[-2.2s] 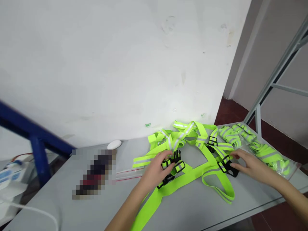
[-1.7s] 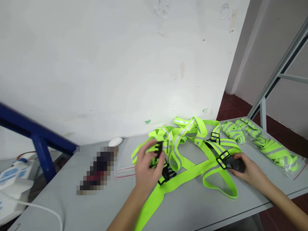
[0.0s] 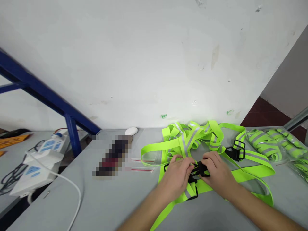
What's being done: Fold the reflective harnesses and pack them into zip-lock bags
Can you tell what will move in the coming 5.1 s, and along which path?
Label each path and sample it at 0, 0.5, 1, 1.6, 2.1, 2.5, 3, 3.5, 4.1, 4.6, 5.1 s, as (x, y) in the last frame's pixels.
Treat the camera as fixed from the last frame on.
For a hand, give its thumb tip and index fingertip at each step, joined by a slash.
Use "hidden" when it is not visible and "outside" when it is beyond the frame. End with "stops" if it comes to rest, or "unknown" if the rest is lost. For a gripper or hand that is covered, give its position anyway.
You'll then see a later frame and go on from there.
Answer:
neon green reflective harness: (197, 151) (194, 150) (202, 152) (202, 156) (223, 154) (243, 210) (256, 174) (232, 158) (217, 136) (222, 153) (209, 152)
left hand: (190, 164)/(195, 167) (193, 168)/(197, 161) (188, 165)/(190, 160) (190, 170)/(188, 180) (143, 155)/(150, 156) (253, 217)/(233, 168) (163, 139)/(170, 132) (138, 129)/(132, 131) unknown
right hand: (203, 167)/(200, 166) (203, 176)/(193, 172) (220, 154)/(220, 150) (212, 171)/(219, 166) (262, 141)/(252, 137) (256, 216)/(261, 195) outside outside/(307, 165) outside/(288, 134) (300, 136)/(294, 134) (253, 150)/(251, 141)

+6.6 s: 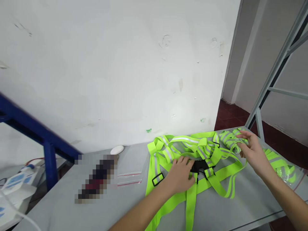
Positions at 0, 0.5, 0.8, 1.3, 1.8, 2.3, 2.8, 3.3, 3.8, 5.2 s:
neon green reflective harness: (200, 159) (202, 162) (201, 167) (208, 169) (206, 152) (219, 152) (206, 168) (195, 162) (202, 160) (199, 157)
left hand: (193, 177)/(197, 162) (192, 169)/(199, 159) (200, 173)/(208, 161) (168, 164)/(180, 152) (138, 117)/(136, 117) (200, 147)/(200, 137) (203, 131)/(211, 148) (176, 130)/(178, 128) (162, 149)/(168, 121) (175, 152)/(175, 145)
right hand: (236, 141)/(239, 132) (213, 164)/(208, 157) (209, 176)/(200, 157) (215, 162)/(216, 162) unknown

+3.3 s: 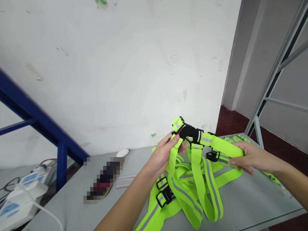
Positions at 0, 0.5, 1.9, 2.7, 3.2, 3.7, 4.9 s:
neon green reflective harness: (197, 164) (204, 162) (201, 161) (214, 148) (210, 158) (217, 161) (199, 151)
left hand: (181, 135)/(182, 133) (171, 150)/(174, 127) (179, 156)/(178, 150) (128, 126)/(128, 123) (153, 137)/(149, 132) (188, 173)/(195, 162) (207, 152)/(203, 148)
right hand: (227, 163)/(233, 163) (240, 147)/(246, 148) (229, 123)/(216, 133) (289, 127)/(260, 121) (268, 123)/(247, 124) (256, 115)/(241, 123) (212, 125)/(215, 125)

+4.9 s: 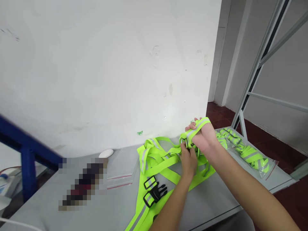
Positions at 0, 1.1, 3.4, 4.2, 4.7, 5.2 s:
neon green reflective harness: (185, 146) (169, 169) (176, 152) (180, 150) (177, 158) (178, 160)
left hand: (193, 147)/(190, 143) (156, 138)/(161, 134) (147, 162)/(151, 149) (164, 141)/(163, 132) (179, 136)/(181, 150) (178, 137)/(174, 151)

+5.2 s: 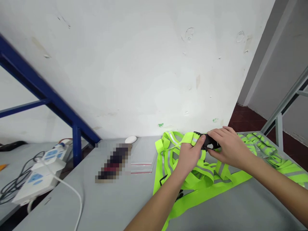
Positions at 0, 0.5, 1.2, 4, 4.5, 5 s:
neon green reflective harness: (203, 160) (202, 161) (202, 160) (201, 150) (199, 158) (198, 160)
right hand: (209, 148)/(206, 139) (208, 149)/(207, 145) (209, 149)/(212, 149) (270, 121)/(284, 121) (237, 151)/(237, 150) (203, 140)/(209, 140)

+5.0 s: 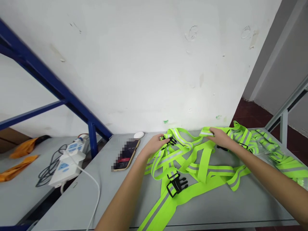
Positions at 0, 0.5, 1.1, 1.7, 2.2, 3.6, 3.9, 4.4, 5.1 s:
neon green reflective harness: (200, 154) (212, 150) (227, 138) (204, 162) (204, 156) (204, 140) (207, 133) (214, 135) (217, 144)
left hand: (171, 139)/(167, 138) (185, 143)/(181, 134) (194, 143)/(191, 143) (186, 137)/(182, 137) (178, 185)/(194, 175) (177, 127)/(180, 119) (155, 124)/(157, 117) (132, 120)/(132, 125) (178, 136)/(174, 128)
right hand: (205, 136)/(210, 136) (229, 106)/(232, 112) (296, 72)/(306, 90) (199, 147)/(199, 139) (213, 124)/(207, 119) (218, 129)/(215, 126) (234, 114)/(234, 113) unknown

